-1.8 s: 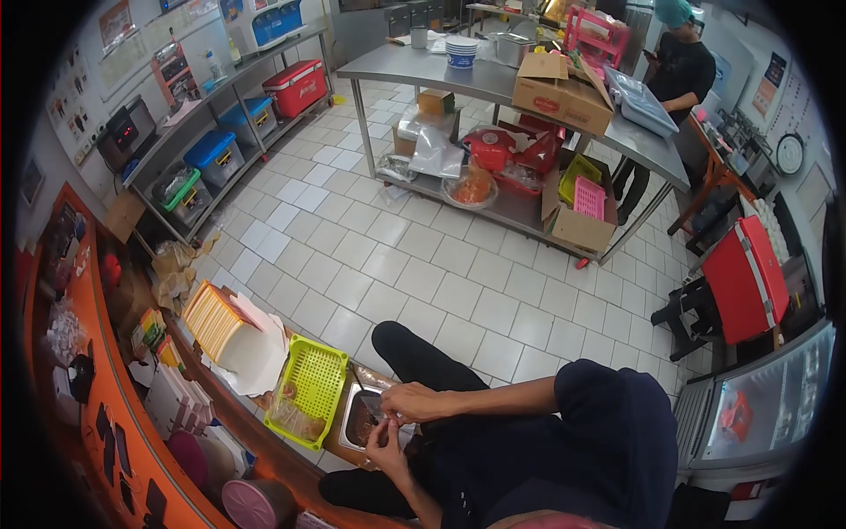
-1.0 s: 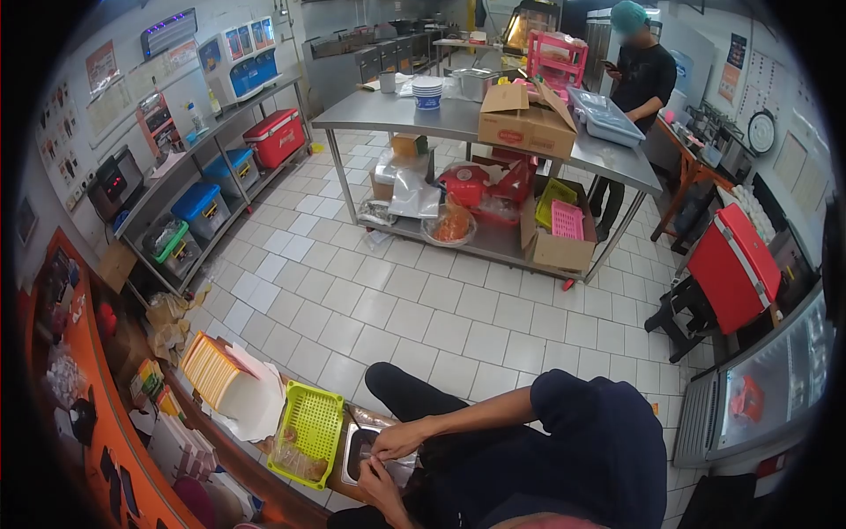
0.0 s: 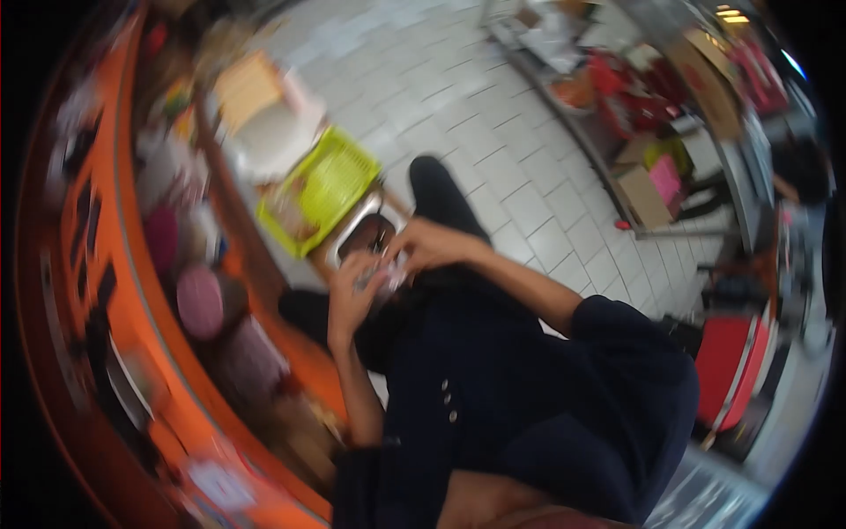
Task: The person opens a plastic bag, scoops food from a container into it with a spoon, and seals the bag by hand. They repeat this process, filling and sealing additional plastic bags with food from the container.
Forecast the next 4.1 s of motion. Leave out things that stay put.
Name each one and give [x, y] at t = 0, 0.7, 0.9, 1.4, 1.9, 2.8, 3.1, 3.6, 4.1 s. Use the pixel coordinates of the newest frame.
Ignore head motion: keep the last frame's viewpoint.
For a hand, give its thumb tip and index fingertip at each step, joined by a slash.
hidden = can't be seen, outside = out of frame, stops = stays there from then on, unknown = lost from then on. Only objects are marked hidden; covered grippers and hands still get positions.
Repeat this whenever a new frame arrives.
small clear plastic bag: [386, 274] [338, 308] [339, 302] [345, 294] [348, 292] [349, 292] [347, 294] [341, 298] [340, 300]
black spoon: [379, 231] [372, 243] [368, 235] [360, 257] [357, 265] [364, 259] [380, 253] [376, 261] [377, 261]
left hand: [391, 277]/[381, 256] [350, 304]/[337, 297] [349, 296]/[340, 289] [354, 288]/[348, 281] [357, 288]/[351, 281] [360, 289]/[353, 284] [357, 291]/[351, 284] [350, 296]/[345, 287] [349, 296]/[345, 288]
right hand: [404, 276]/[387, 265] [392, 218]/[386, 209] [393, 221]/[395, 217] [382, 247]/[383, 246] [381, 251]/[380, 251] [393, 243]/[396, 246] [410, 243]/[411, 247] [409, 257]/[405, 260] [405, 254]/[404, 259]

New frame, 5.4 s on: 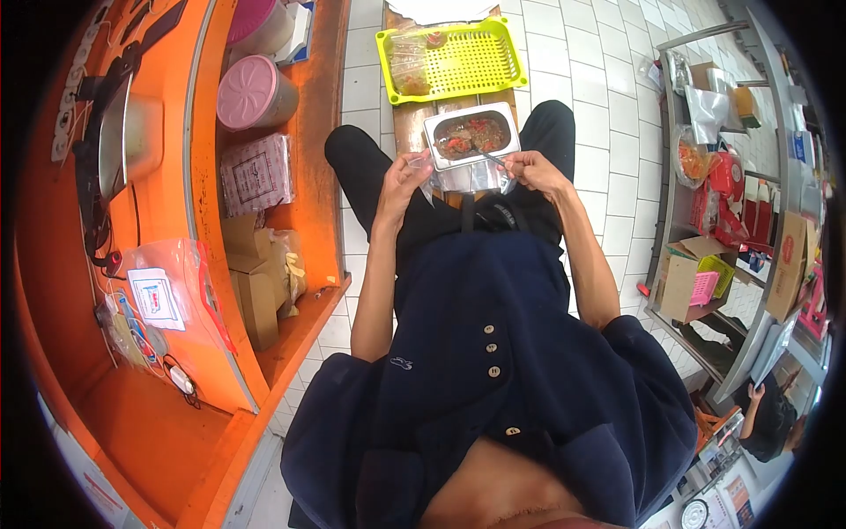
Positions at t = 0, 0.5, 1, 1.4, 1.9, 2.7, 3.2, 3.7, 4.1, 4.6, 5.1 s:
small clear plastic bag: [419, 163] [419, 162] [418, 163] [423, 156] [458, 144] [466, 135] [465, 131] [463, 129] [462, 129] [457, 129] [461, 138]
black spoon: [486, 156] [473, 153] [482, 151] [497, 141] [506, 146] [499, 130] [504, 129] [500, 127] [502, 125] [509, 119] [529, 96]
left hand: [431, 166]/[428, 154] [432, 167]/[428, 155] [434, 170]/[429, 157] [445, 162]/[429, 149] [476, 157]/[462, 132] [485, 134]/[477, 120] [486, 131]/[474, 113] [483, 131]/[472, 110] [481, 131]/[470, 109] [474, 129]/[463, 109] [476, 141]/[473, 105]
right hand: [506, 163]/[502, 170] [504, 157]/[499, 152] [509, 153]/[504, 152] [523, 144]/[519, 151] [530, 146]/[526, 152] [533, 138]/[527, 131] [545, 132]/[541, 129] [545, 134]/[538, 129] [548, 131]/[540, 127] [552, 128]/[546, 124] [477, 145]/[475, 129]

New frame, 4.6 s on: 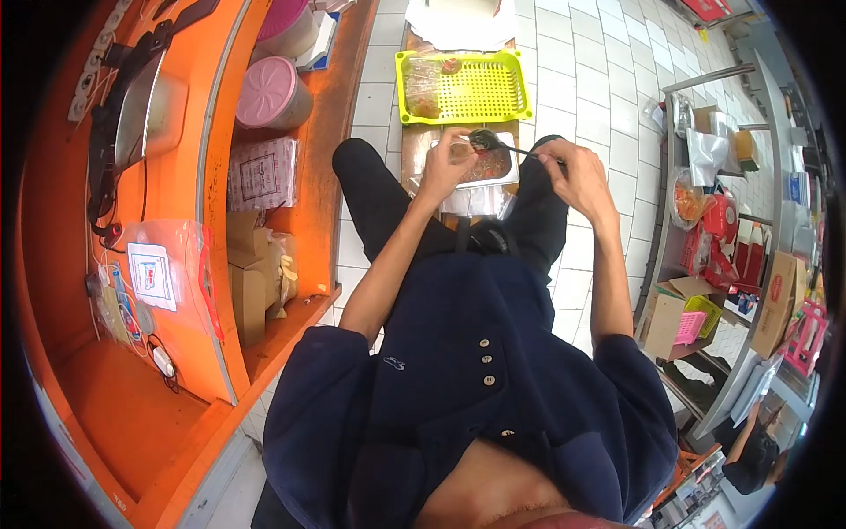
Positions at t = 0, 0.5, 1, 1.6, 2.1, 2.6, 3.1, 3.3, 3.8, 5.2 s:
small clear plastic bag: [461, 153] [465, 162] [471, 159] [485, 163] [480, 168] [479, 165] [471, 90] [451, 67] stops
left hand: [477, 155]/[470, 135] [478, 166]/[479, 132] [491, 175]/[491, 145] [479, 155]/[480, 152] [477, 162]/[478, 157] [478, 161]/[480, 157] [410, 157]/[405, 146] [387, 170]/[387, 164] [472, 204]/[472, 204] [493, 209]/[491, 212]
right hand: [550, 160]/[545, 156] [478, 169]/[478, 154] [492, 160]/[491, 154] [502, 152]/[500, 149] [497, 163]/[499, 160] [494, 156]/[496, 155] [479, 70]/[480, 72] [462, 53]/[465, 49] [528, 160]/[526, 167] [494, 222]/[495, 211]

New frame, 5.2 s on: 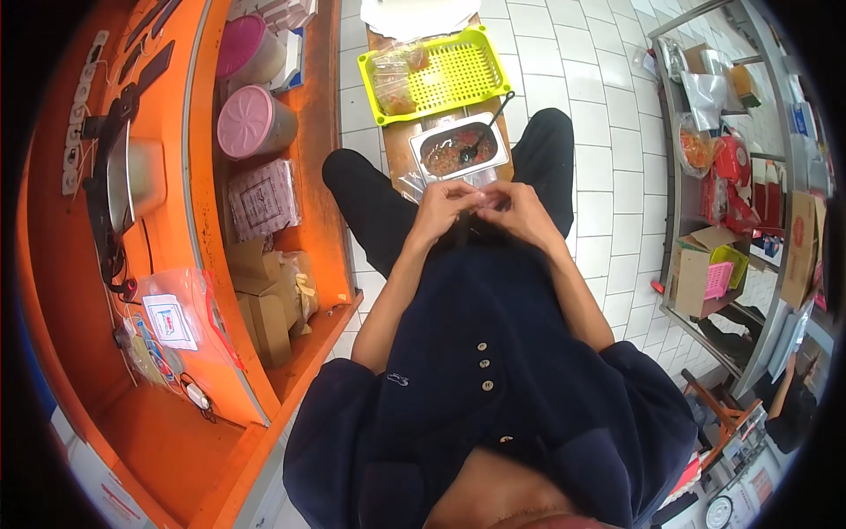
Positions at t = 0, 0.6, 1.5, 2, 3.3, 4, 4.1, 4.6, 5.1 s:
black spoon: [486, 130] [486, 130] [486, 130] [486, 130] [502, 108] [472, 158] [466, 162] [469, 160] [485, 153]
small clear plastic bag: [484, 201] [484, 194] [476, 186] [473, 202] [420, 199] [419, 187] stops
left hand: [482, 196]/[481, 200] [482, 191]/[480, 192] [477, 179]/[467, 176] [476, 177]/[479, 171] [441, 211]/[423, 184] [432, 189]/[428, 178] stops
right hand: [484, 211]/[485, 197] [490, 199]/[489, 191] [499, 181]/[519, 182] [496, 200]/[489, 191] [459, 156]/[465, 143] [482, 155]/[479, 154] [475, 160]/[473, 159] [477, 158]/[476, 157] [496, 158]/[495, 161]

